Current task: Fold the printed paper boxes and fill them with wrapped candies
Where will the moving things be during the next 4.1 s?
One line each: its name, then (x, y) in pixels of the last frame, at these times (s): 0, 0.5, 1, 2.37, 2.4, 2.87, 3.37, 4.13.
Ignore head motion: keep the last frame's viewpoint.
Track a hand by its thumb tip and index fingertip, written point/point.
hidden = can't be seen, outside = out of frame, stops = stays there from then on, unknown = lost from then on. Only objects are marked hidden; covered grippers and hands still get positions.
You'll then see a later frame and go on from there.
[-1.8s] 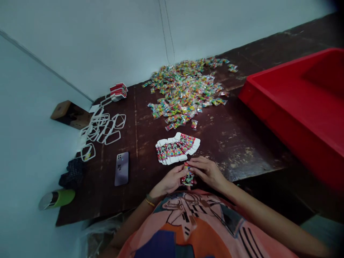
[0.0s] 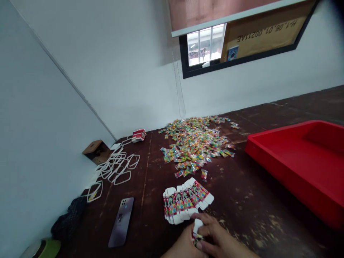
small colorful printed paper box: (197, 235) (203, 253) outside (185, 252) (184, 245) (196, 231) (198, 247) (198, 237)
clear-wrapped colorful candy: (204, 174) (204, 174) (204, 174) hidden hidden (199, 202) hidden hidden
left hand: outside/(216, 232) (200, 239)/(193, 223) (202, 254)/(202, 236) outside/(187, 253) outside/(188, 246) (202, 238)/(201, 223) (196, 228)/(205, 236) unknown
right hand: (200, 245)/(198, 243) (207, 240)/(206, 231) outside/(205, 257) (205, 178)/(203, 175) (204, 178)/(203, 174) (198, 211)/(198, 211) (199, 223)/(198, 232) (198, 235)/(194, 232)

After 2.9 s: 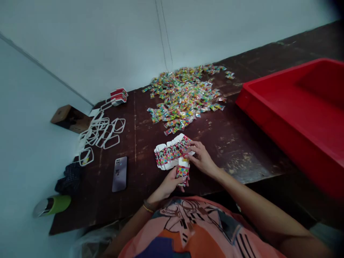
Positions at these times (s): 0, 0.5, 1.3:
small colorful printed paper box: (183, 173) (184, 182) (184, 177)
left hand: (187, 177)/(187, 167) (182, 171)/(190, 174) unknown
right hand: (184, 159)/(184, 159) (185, 167)/(184, 173) (184, 175)/(180, 174)

